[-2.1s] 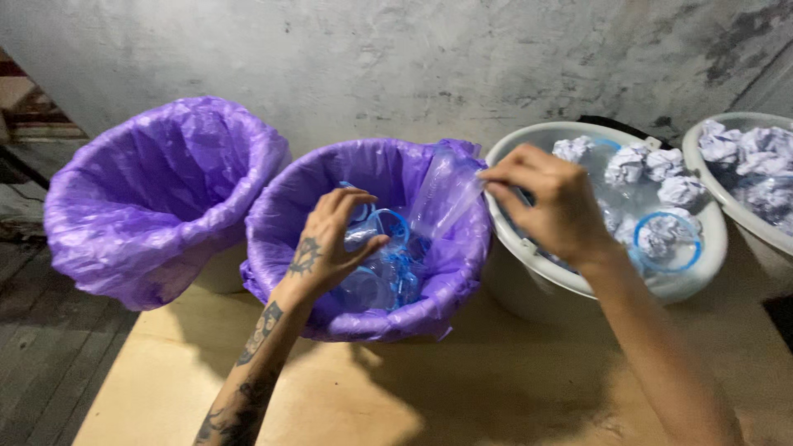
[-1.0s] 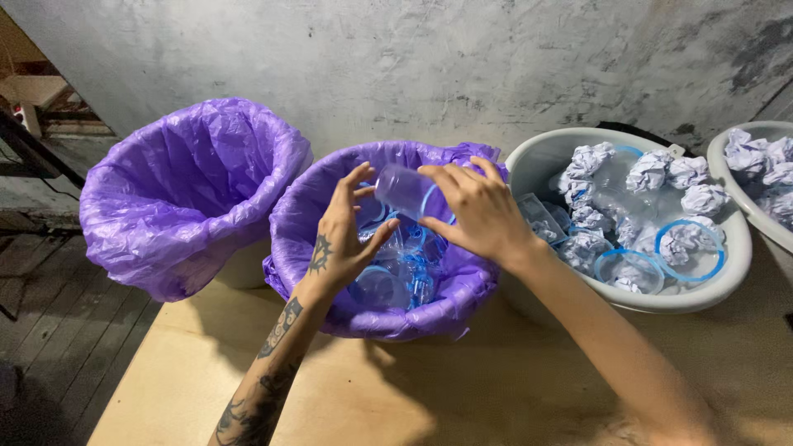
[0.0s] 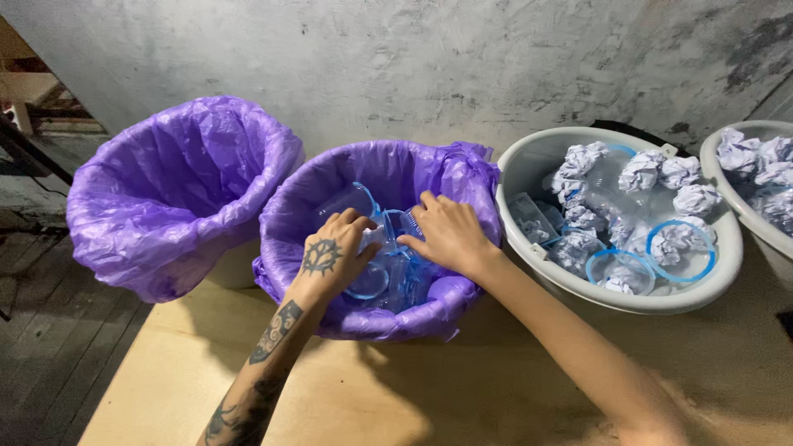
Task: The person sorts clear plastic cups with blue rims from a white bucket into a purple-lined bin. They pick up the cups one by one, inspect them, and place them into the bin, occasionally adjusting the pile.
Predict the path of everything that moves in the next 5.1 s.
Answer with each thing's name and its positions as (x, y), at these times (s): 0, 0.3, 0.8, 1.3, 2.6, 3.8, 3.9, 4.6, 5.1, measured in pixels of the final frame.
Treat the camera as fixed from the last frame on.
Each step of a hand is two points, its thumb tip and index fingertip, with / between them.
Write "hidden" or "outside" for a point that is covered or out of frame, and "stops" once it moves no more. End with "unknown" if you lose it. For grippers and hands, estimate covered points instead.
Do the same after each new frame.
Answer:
clear plastic cup with blue rim: (411, 227) (405, 232) (411, 243) stops
clear plastic cup with blue rim: (533, 219) (533, 219) (533, 219) (523, 220) (388, 184) (385, 205) (381, 206) (387, 200) (387, 200)
left hand: (377, 246)/(373, 227) (377, 258)/(372, 235) (387, 261)/(388, 233) (387, 263)/(388, 236) (369, 226)/(341, 162) (380, 256)/(379, 220) (384, 260)/(379, 224) (381, 305)/(371, 289) (410, 279)/(418, 244)
right hand: (401, 241)/(421, 216) (398, 251)/(410, 233) (541, 159)/(542, 150) (534, 237)/(540, 200) (424, 199)/(432, 193) (416, 204)/(401, 186) (409, 224)/(401, 204) (469, 239)/(455, 205) (656, 272)/(663, 190)

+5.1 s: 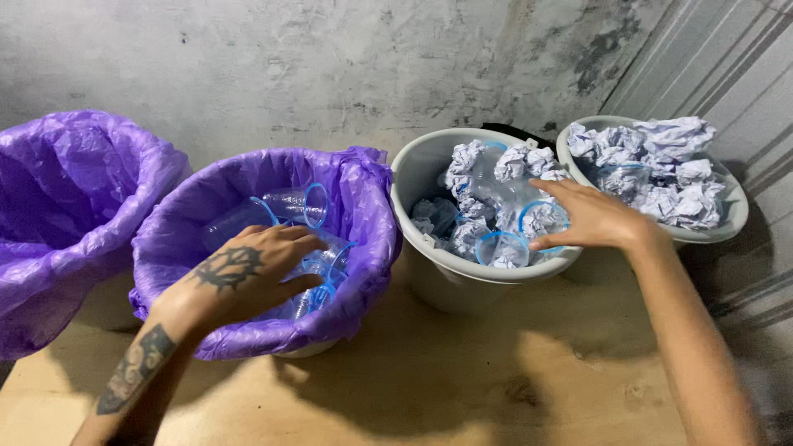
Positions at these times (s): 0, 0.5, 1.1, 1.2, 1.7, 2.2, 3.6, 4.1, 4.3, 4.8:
clear plastic cup with blue rim: (544, 227) (545, 195) (448, 184) (446, 194) (406, 189) (244, 238) (283, 262) (288, 263) (283, 262) hidden
left hand: (314, 283)/(323, 249) (373, 274)/(383, 251) (424, 201)/(432, 157) (424, 203)/(439, 163) (400, 193)/(391, 149) (229, 225)/(238, 191) (257, 320)/(282, 228) (253, 313)/(273, 232) (252, 301)/(266, 217) (310, 285)/(306, 244)
right hand: (534, 252)/(532, 182) (541, 223)/(546, 160) (492, 209)/(486, 169) (483, 208)/(472, 186) (487, 188)/(482, 174) (287, 271)/(260, 232) (338, 295)/(292, 227) (331, 293)/(296, 222) (339, 249)/(325, 198) (482, 208)/(472, 178)

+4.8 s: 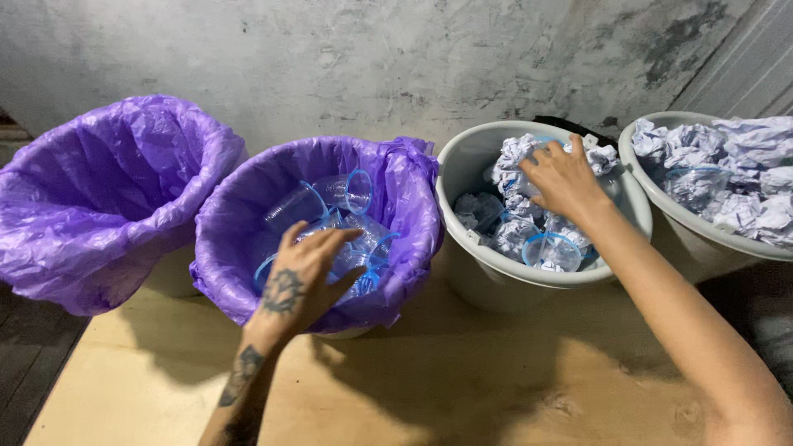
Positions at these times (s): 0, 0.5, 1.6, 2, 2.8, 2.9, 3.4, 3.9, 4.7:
clear plastic cup with blue rim: (543, 164) (526, 162) (369, 194) (350, 209) (284, 205) (286, 203) (314, 230) stops
clear plastic cup with blue rim: hidden hidden (387, 195) (379, 210) (369, 237) (365, 236) (363, 230) stops
white plastic bucket: (543, 213) (543, 213) (543, 213) (543, 213) (543, 213) (543, 213) (543, 213) (551, 199) (546, 210)
left hand: (362, 271)/(359, 231) (368, 274)/(366, 243) (345, 223)/(337, 211) (328, 240)/(314, 237) (271, 229)/(261, 228) (271, 225)/(260, 224) (316, 246)/(271, 189) (554, 243)/(539, 244) (533, 241)/(509, 253)
right hand: (537, 199)/(528, 168) (532, 185)/(533, 164) (434, 196)/(407, 175) (393, 227)/(396, 186) (375, 244)/(396, 223) (373, 239)/(386, 205) (539, 216)/(543, 199) (560, 266)/(567, 265) (551, 254)/(546, 254)

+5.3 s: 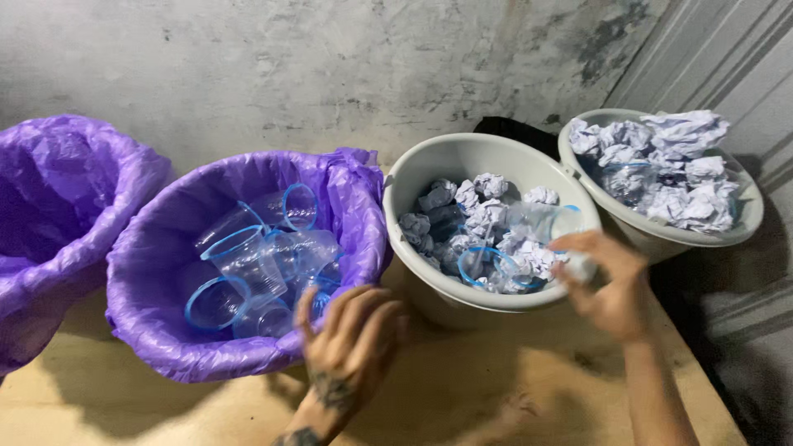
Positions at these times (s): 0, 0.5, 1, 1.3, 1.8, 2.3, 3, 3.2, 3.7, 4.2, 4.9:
clear plastic cup with blue rim: (548, 223) (548, 223) (548, 223) (548, 223) (548, 223) (548, 223) (548, 223) (548, 223) (532, 222) (412, 211) (256, 187)
white plastic bucket: (492, 228) (491, 226) (482, 242) (482, 242) (482, 242) (500, 232) (496, 231) (492, 229) (493, 239) stops
empty bin with purple liner: (59, 233) (59, 233) (59, 233) (34, 228) (43, 214) (24, 233) stops
left hand: (400, 320)/(393, 305) (329, 344)/(306, 315) (87, 286)/(20, 268) (68, 271)/(31, 269) (77, 256)/(43, 252) (263, 354)/(248, 331) (364, 295)/(336, 282) (352, 283)/(330, 277) (367, 296)/(352, 261) (326, 261)/(306, 214) (237, 190)/(225, 176)
right hand: (552, 262)/(553, 249) (462, 298)/(468, 278) (347, 352)/(343, 308) (324, 349)/(325, 314) (315, 349)/(318, 318) (455, 288)/(462, 270) (433, 283)/(440, 270) (431, 289)/(436, 269) (519, 238)/(525, 195) (440, 232)/(436, 177) (372, 229)/(372, 163)

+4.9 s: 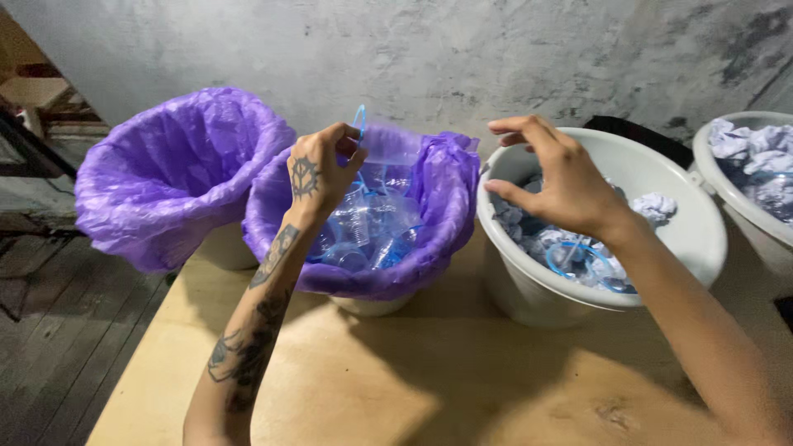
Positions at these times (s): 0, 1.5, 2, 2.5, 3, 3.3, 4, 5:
clear plastic cup with blue rim: (387, 144) (378, 220) (395, 214) (395, 214) (395, 214) (395, 214) (395, 214) hidden
clear plastic cup with blue rim: (576, 261) (576, 261) (576, 261) (575, 255) (590, 237) (592, 211) (571, 207) (497, 190)
left hand: (364, 150)/(356, 137) (325, 255)/(357, 212) (373, 233)/(387, 157) (557, 218)/(565, 211) (566, 213)/(570, 189) (561, 233)/(576, 169) (558, 225)/(570, 180) (485, 207)/(483, 152)
right hand: (485, 190)/(493, 130) (418, 246)/(375, 199) (528, 178)/(521, 150) (607, 233)/(602, 227) (603, 218)/(606, 219) (612, 193)/(611, 193) (581, 221)/(569, 200) (583, 208)/(578, 192)

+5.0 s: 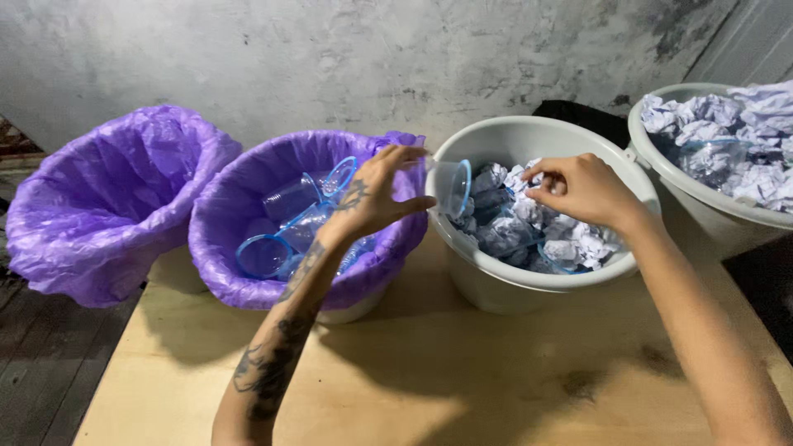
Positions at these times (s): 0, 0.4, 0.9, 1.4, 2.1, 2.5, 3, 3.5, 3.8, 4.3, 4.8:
clear plastic cup with blue rim: (442, 187) (297, 173) (285, 206) (271, 212) stops
clear plastic cup with blue rim: hidden hidden hidden hidden (489, 190) (501, 164) (471, 164) (353, 187) (327, 200) stops
crumpled white paper ball: hidden hidden hidden hidden hidden hidden hidden hidden (501, 238) (501, 238) (512, 222)
left hand: (433, 205)/(425, 151) (296, 178)/(272, 152) (281, 207)/(254, 196) (444, 216)/(451, 203) (472, 204)/(477, 200) (462, 201)/(468, 186) (449, 212)/(440, 139) (332, 220)/(312, 173) (320, 230)/(306, 190) (336, 211)/(341, 187) (341, 235)/(341, 210)
right hand: (531, 197)/(526, 181) (402, 215)/(398, 197) (381, 289)/(368, 270) (482, 182)/(477, 166) (512, 211)/(502, 191) (526, 173)/(518, 141) (504, 179)/(497, 143) (376, 209)/(391, 174) (398, 182)/(407, 164) (517, 229)/(511, 209) (534, 204)/(522, 192)

